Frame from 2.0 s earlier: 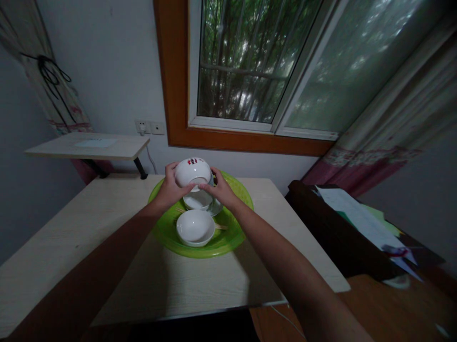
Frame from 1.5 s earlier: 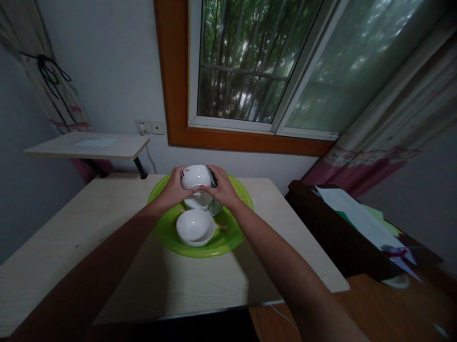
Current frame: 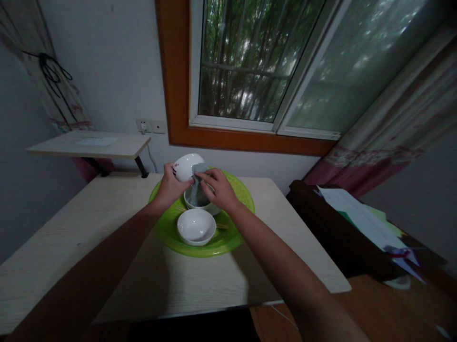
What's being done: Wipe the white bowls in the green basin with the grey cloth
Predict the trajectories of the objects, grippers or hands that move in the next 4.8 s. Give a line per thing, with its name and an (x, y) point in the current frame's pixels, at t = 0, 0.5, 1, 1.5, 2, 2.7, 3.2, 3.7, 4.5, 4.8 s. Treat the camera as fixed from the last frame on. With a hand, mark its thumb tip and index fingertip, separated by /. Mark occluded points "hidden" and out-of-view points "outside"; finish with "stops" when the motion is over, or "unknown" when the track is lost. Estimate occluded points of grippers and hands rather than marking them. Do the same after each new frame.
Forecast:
grey cloth: (198, 183) (198, 185) (197, 184) (197, 187) (200, 190) stops
left hand: (192, 181)/(176, 167) (193, 179)/(176, 166) (192, 182)/(178, 167) (193, 180)/(177, 166) (193, 183)/(180, 167) (194, 186)/(186, 168) stops
right hand: (202, 184)/(195, 173) (206, 181)/(200, 170) (202, 188)/(192, 176) (208, 181)/(201, 171) (208, 177)/(207, 176) (204, 181)/(201, 181) (210, 176)/(209, 177) (206, 180)/(204, 180) (205, 181)/(203, 181) (208, 179)/(206, 179)

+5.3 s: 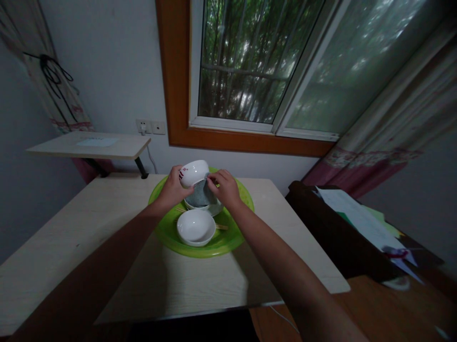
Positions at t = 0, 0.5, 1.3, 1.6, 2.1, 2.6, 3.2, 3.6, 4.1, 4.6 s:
left hand: (193, 187)/(185, 169) (193, 186)/(184, 169) (194, 187)/(185, 171) (193, 186)/(183, 169) (194, 187)/(185, 170) (193, 187)/(187, 170) (193, 187)/(184, 169) (193, 186)/(182, 168) (195, 193)/(192, 176) (194, 189)/(186, 171)
right hand: (207, 180)/(205, 179) (208, 179)/(206, 178) (203, 184)/(201, 183) (211, 177)/(209, 177) (208, 180)/(206, 179) (202, 185)/(200, 183) (206, 182)/(203, 181) (212, 178)/(211, 179) (209, 179)/(207, 178) (215, 173)/(213, 168)

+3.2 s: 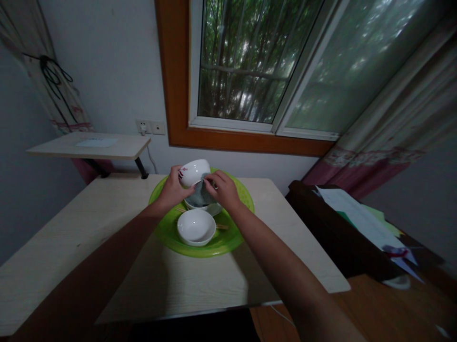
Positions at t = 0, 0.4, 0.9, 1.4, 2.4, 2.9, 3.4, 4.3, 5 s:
grey cloth: (202, 193) (202, 194) (205, 190) (207, 192) (214, 176) (208, 173) (204, 172) (210, 183) (206, 176)
left hand: (193, 187)/(184, 169) (193, 186)/(182, 168) (195, 193)/(191, 176) (194, 189)/(186, 171) (194, 187)/(183, 171) (196, 189)/(187, 168) (197, 187)/(185, 169) stops
right hand: (205, 182)/(203, 181) (212, 178)/(211, 178) (209, 179)/(207, 178) (215, 173)/(212, 168) (198, 191)/(211, 161) (200, 187)/(208, 161) (200, 187)/(206, 162) (214, 180)/(207, 165) (209, 180)/(202, 170)

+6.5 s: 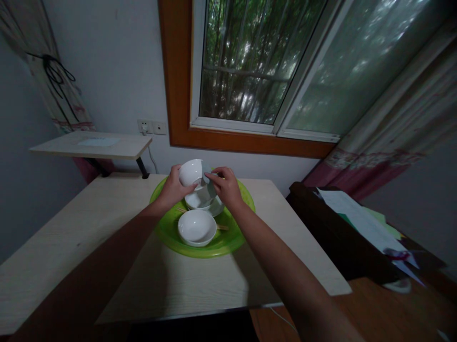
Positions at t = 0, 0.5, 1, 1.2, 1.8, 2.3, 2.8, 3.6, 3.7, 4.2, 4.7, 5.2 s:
white bowl with red and black pattern: (193, 174) (193, 174) (193, 177) (193, 176) (195, 176) (195, 179) (194, 172) (191, 174) (192, 173) (193, 172) (195, 173) (200, 181)
grey cloth: (207, 178) (204, 176) (198, 176) (200, 175) (207, 182) (201, 178) (206, 189) (199, 171) (201, 171) (201, 189) (204, 187) (220, 179)
right hand: (211, 180)/(203, 176) (209, 180)/(201, 170) (206, 187)/(195, 171) (206, 184)/(198, 167) (211, 180)/(205, 165) (207, 184)/(197, 170) (211, 178)/(209, 164) (204, 190)/(192, 178) (205, 188)/(194, 178) (209, 179)/(208, 176) (215, 176)/(217, 173) (227, 172)/(228, 170)

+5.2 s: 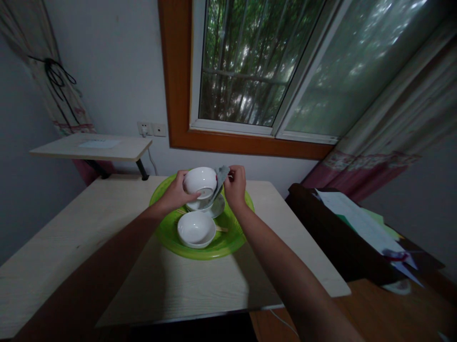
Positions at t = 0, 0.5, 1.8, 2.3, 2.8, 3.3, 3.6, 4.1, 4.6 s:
white bowl with red and black pattern: (200, 182) (195, 177) stops
grey cloth: (220, 181) (212, 178) (202, 178) (201, 178) (200, 179) (200, 180) (204, 180) (199, 178) (198, 178)
right hand: (226, 174)/(227, 172) (214, 177)/(211, 168) (208, 184)/(199, 180) (208, 185)/(199, 181) (207, 185)/(198, 182) (204, 185)/(200, 183) (207, 184)/(202, 179) (203, 187)/(198, 184) (203, 187)/(198, 185)

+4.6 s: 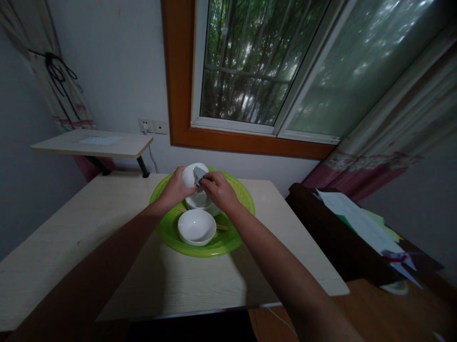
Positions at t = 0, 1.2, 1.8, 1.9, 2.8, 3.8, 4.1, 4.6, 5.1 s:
white bowl with red and black pattern: (194, 177) (198, 179) (196, 179) (196, 178) (197, 173) (192, 172) (191, 169) stops
grey cloth: (199, 176) (210, 170) (202, 174) (205, 170) (215, 176) (199, 167) (206, 180) (199, 184) (198, 181)
left hand: (196, 187)/(189, 170) (198, 190)/(192, 171) (197, 189)/(191, 171) (198, 188)/(189, 170) (197, 186)/(184, 166) (196, 184)/(183, 170) (195, 181)/(179, 168) stops
right hand: (204, 185)/(199, 183) (215, 177)/(209, 168) (209, 184)/(201, 171) (210, 181)/(204, 167) (202, 187)/(208, 172) (208, 184)/(199, 169) (209, 181)/(207, 167) (207, 183)/(202, 167) (205, 186)/(198, 171)

